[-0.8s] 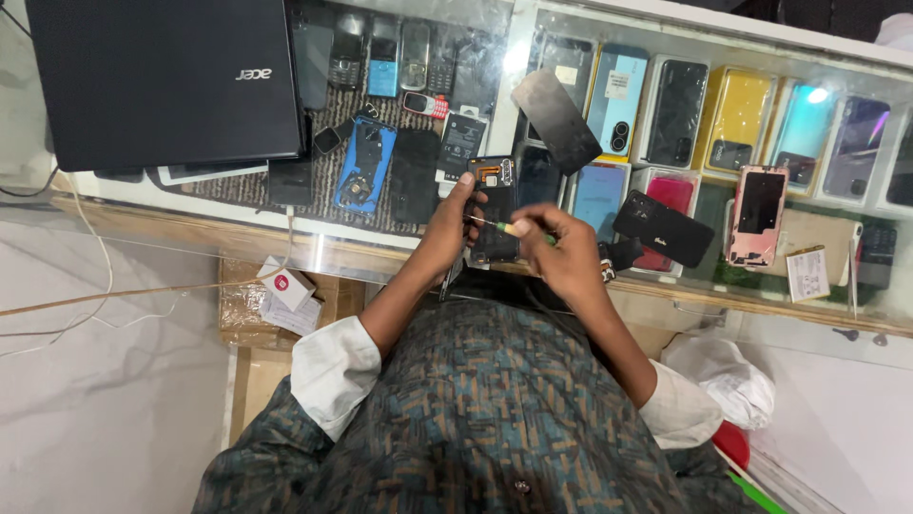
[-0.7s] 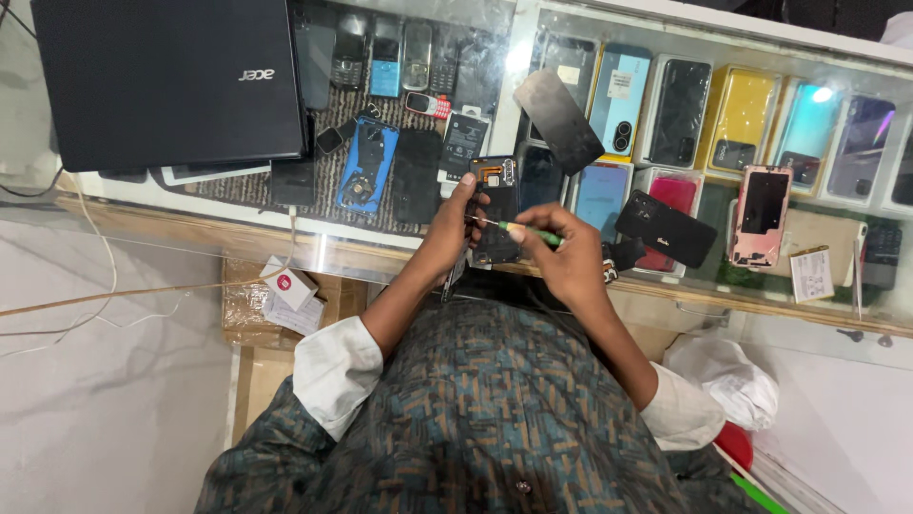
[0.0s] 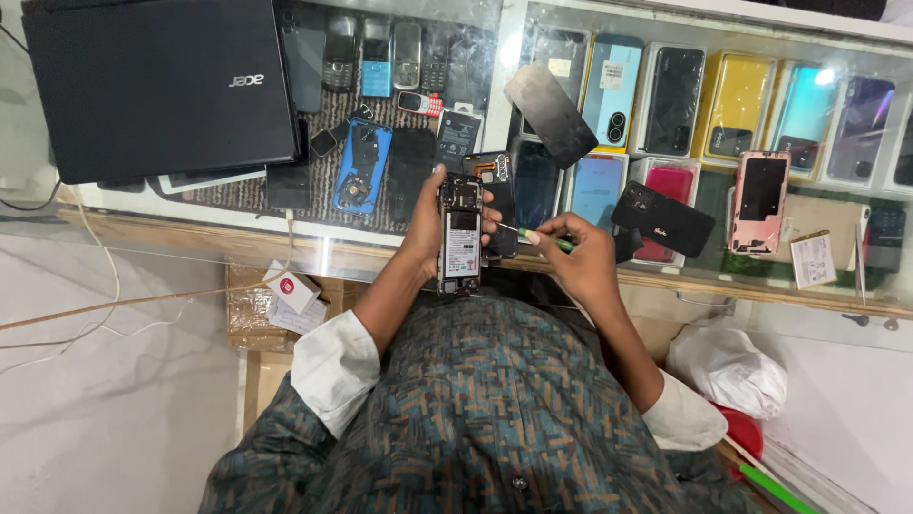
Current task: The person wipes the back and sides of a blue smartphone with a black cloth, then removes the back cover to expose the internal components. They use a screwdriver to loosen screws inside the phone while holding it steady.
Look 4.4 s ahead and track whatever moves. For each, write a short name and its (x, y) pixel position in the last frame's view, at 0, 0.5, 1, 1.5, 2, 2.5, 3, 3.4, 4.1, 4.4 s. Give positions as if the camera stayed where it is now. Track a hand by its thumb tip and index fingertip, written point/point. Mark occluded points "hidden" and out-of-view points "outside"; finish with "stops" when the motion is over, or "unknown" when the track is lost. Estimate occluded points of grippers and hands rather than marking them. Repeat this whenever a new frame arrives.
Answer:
green-handled screwdriver: (535, 237) (531, 221) (538, 214) (539, 212) (532, 212) (530, 215) (525, 214) (527, 215) (524, 228) (538, 223)
left hand: (438, 161)/(493, 195) (437, 165)/(503, 195) (430, 170)/(503, 190) (465, 189)/(500, 196) (461, 186)/(496, 201) (459, 185)/(494, 202) (458, 185)/(493, 204) (453, 185)/(489, 206) (435, 165)/(489, 192) (433, 164)/(492, 188)
right hand: (532, 235)/(542, 231) (528, 217)/(540, 212) (533, 208)/(545, 202) (528, 212)/(545, 210) (531, 211)/(534, 201) (528, 217)/(538, 194) (532, 211)/(533, 196) (524, 220)/(529, 201) (521, 236)/(531, 223) (532, 224)/(542, 214)

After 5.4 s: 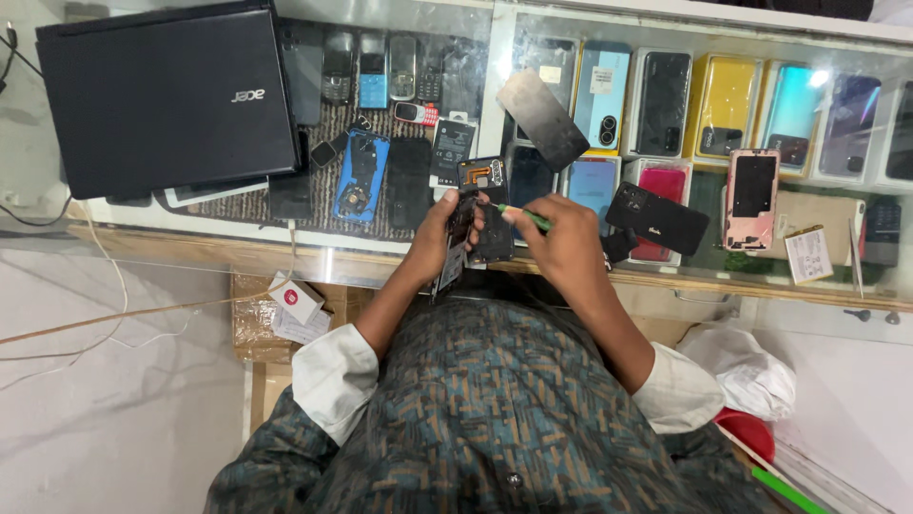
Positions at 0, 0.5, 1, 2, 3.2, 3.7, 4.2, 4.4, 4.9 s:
green-handled screwdriver: (516, 213) (525, 210) (524, 210) (518, 212) (518, 212) (530, 216) (546, 221) (519, 211) (514, 207)
left hand: (452, 183)/(491, 198) (466, 181)/(499, 201) (464, 181)/(496, 202) (460, 178)/(493, 202) (463, 178)/(494, 203) (455, 172)/(497, 200) (435, 163)/(498, 187) (442, 163)/(508, 191) (451, 168)/(504, 195)
right hand: (509, 216)/(524, 211) (526, 209)/(531, 198) (523, 210)/(528, 192) (517, 215)/(521, 193) (521, 207)/(522, 201) (526, 221)/(534, 211) (538, 218)/(544, 213) (519, 213)/(527, 203) (510, 205)/(519, 197)

